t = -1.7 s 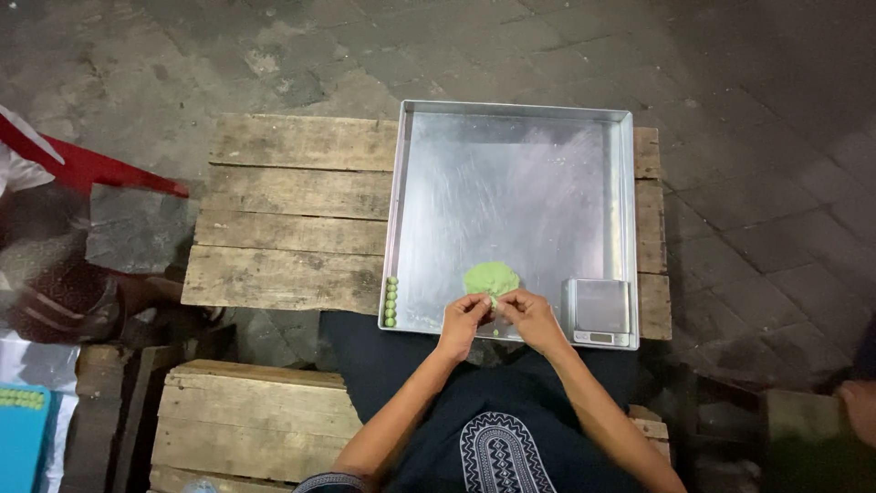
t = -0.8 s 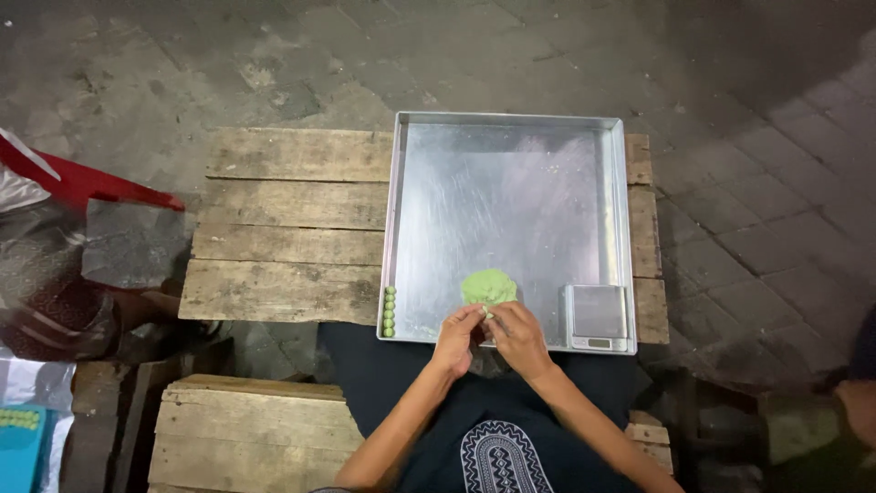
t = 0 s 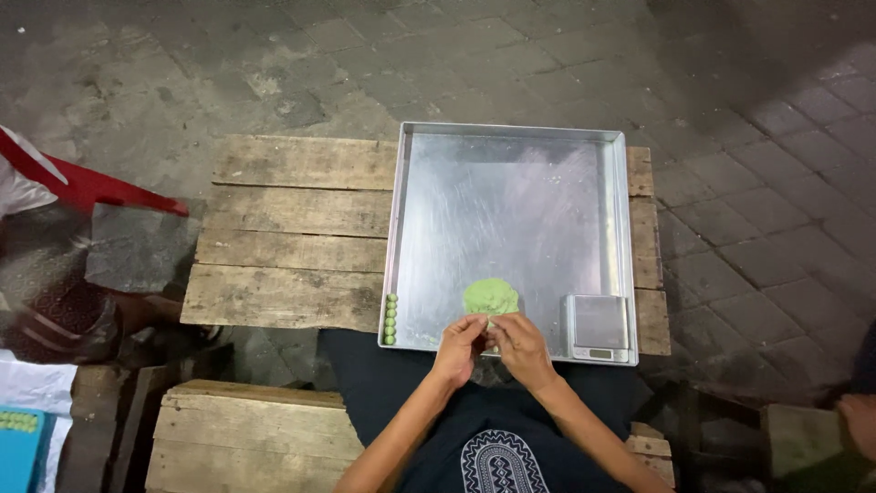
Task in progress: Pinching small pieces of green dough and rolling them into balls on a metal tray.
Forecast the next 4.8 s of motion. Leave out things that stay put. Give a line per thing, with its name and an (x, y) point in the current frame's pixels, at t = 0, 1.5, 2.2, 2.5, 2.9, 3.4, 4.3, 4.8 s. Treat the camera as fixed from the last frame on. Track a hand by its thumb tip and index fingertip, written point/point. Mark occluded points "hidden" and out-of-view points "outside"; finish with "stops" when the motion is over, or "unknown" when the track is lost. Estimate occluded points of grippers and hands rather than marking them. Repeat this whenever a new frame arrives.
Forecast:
left hand: (487, 319)/(490, 318) (492, 324)/(493, 321) (495, 326)/(498, 325) (491, 325)/(491, 322) (494, 327)/(498, 325) (493, 323)/(497, 321) (488, 318)/(500, 323) (496, 323)/(508, 327)

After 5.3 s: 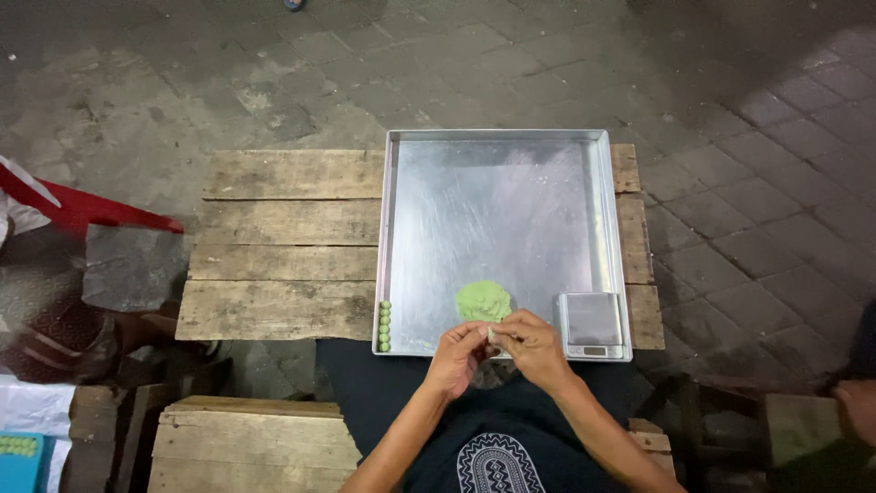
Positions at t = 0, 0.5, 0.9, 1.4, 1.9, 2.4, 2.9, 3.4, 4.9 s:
left hand: (489, 328)/(494, 326) (485, 325)/(492, 325) (491, 325)/(501, 322) (488, 325)/(502, 332) (491, 326)/(501, 342) (490, 327)/(501, 337) (491, 333)/(496, 328) stops

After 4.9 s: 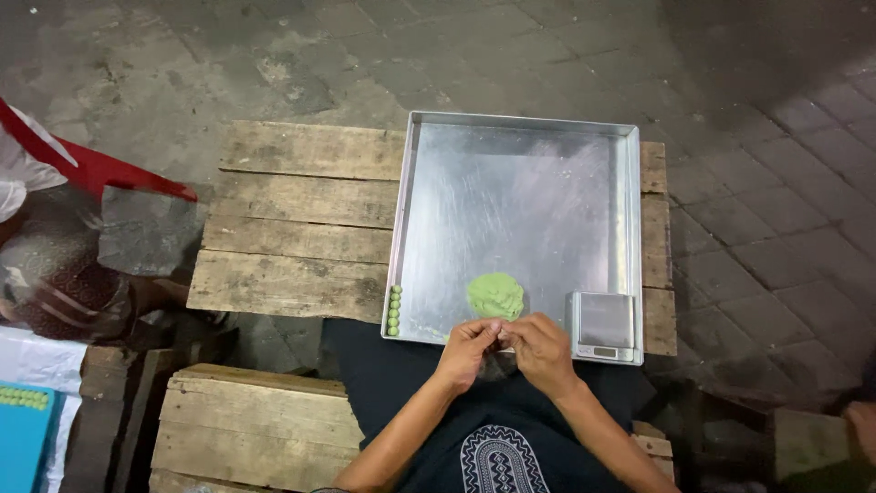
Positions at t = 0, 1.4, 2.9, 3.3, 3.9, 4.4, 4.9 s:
left hand: (499, 321)/(506, 323) (502, 325)/(503, 323) (505, 322)/(505, 286) (529, 355)/(531, 293) (520, 331)/(515, 274) (532, 362)/(531, 292) (528, 353)/(525, 286)
right hand: (503, 330)/(500, 325) (517, 322)/(510, 312) (532, 292)/(525, 254) (557, 290)/(548, 257) (562, 299)/(539, 266) (559, 308)/(516, 283) (544, 309)/(524, 279)

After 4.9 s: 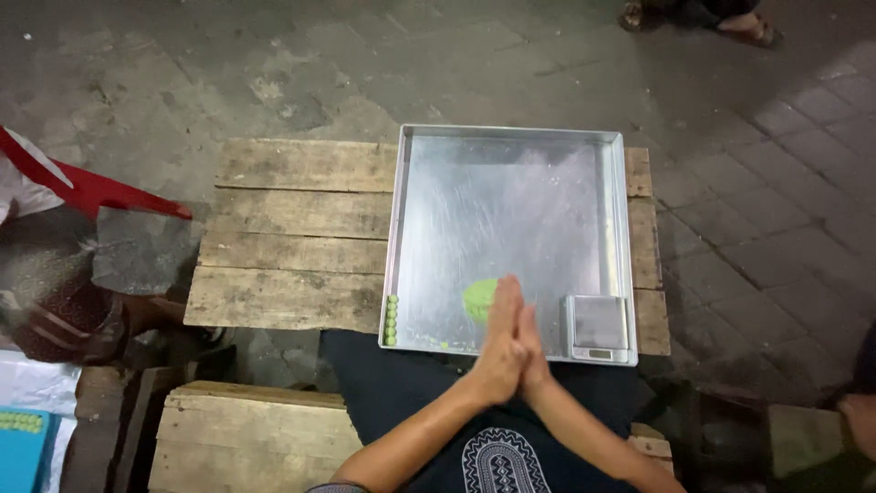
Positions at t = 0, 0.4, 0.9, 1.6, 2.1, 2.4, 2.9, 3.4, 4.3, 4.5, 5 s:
left hand: (520, 353)/(515, 289) (501, 326)/(497, 277) (510, 332)/(502, 285) (503, 326)/(498, 270) (512, 343)/(506, 282) (501, 321)/(495, 269) (513, 344)/(501, 293) (531, 373)/(528, 302) (508, 344)/(508, 284) (506, 347)/(501, 295) (501, 321)/(507, 290)
right hand: (535, 310)/(515, 282) (517, 304)/(503, 274) (533, 304)/(526, 270) (511, 328)/(495, 300) (534, 320)/(507, 288) (519, 326)/(491, 303) (530, 302)/(503, 275) (536, 289)/(510, 266) (522, 310)/(511, 285) (533, 296)/(515, 272) (525, 303)/(529, 268)

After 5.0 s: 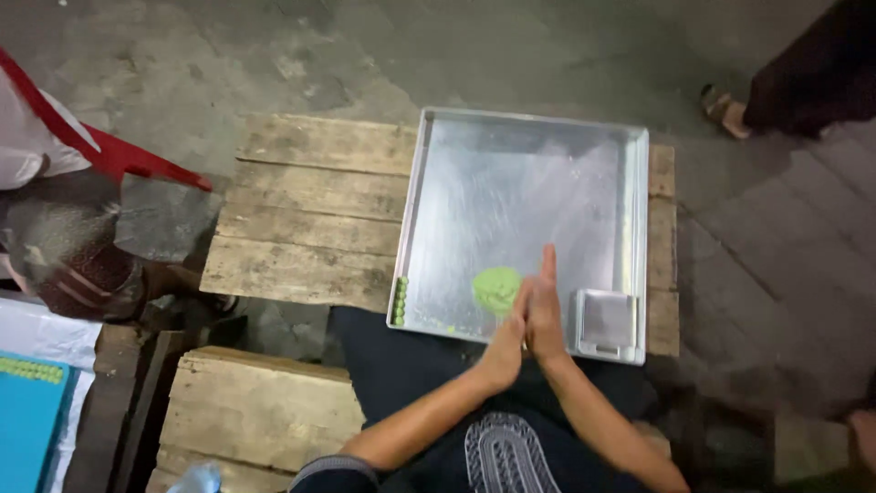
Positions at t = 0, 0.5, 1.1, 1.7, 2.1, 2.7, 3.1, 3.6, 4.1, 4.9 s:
small green dough ball: hidden (492, 316) hidden hidden hidden (405, 272) stops
left hand: (514, 310)/(521, 280) (477, 295)/(502, 298) (413, 271)/(412, 268) (410, 277)/(410, 276) (434, 290)/(439, 274) (494, 319)/(492, 273) (496, 323)/(491, 273) (494, 315)/(493, 273) (499, 314)/(490, 273) (511, 316)/(516, 307)
right hand: (539, 294)/(545, 259) (509, 302)/(509, 275) (510, 333)/(513, 310) (524, 325)/(524, 308) (502, 307)/(509, 288) (498, 301)/(506, 293) (497, 298)/(501, 291) (502, 304)/(500, 294) (513, 313)/(515, 305) (510, 323)/(512, 304)

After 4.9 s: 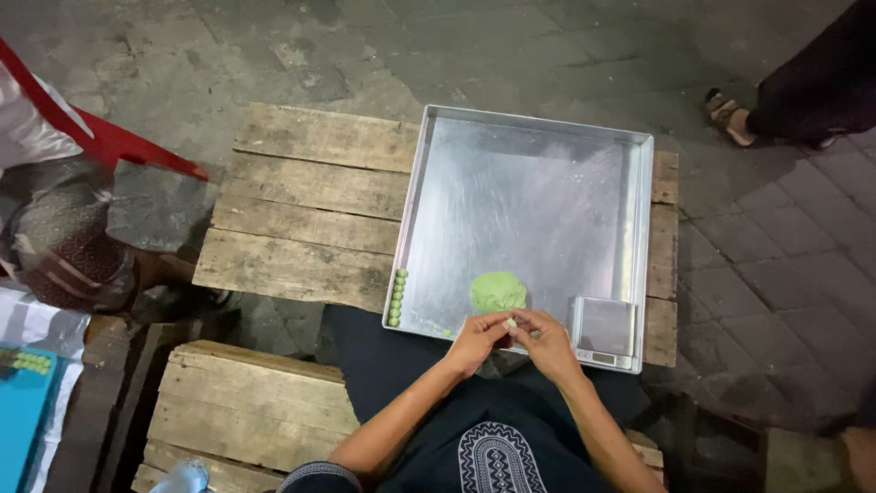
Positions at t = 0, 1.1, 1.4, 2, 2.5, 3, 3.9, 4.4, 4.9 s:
small green dough piece: (511, 323) (503, 323) (551, 310) (599, 317) (547, 324) (512, 324) (503, 315) stops
left hand: (509, 323)/(514, 314) (495, 323)/(502, 301) (501, 321)/(500, 301) (489, 318)/(490, 305) (515, 329)/(516, 318) (514, 326)/(511, 317) (503, 319)/(506, 310) (501, 322)/(507, 312) (494, 318)/(507, 311)
right hand: (507, 329)/(510, 311) (501, 327)/(498, 317) (552, 315)/(552, 306) (598, 324)/(608, 315) (547, 333)/(550, 327) (514, 331)/(514, 318) (505, 318)/(507, 312) (500, 327)/(502, 315) (507, 323)/(502, 313)

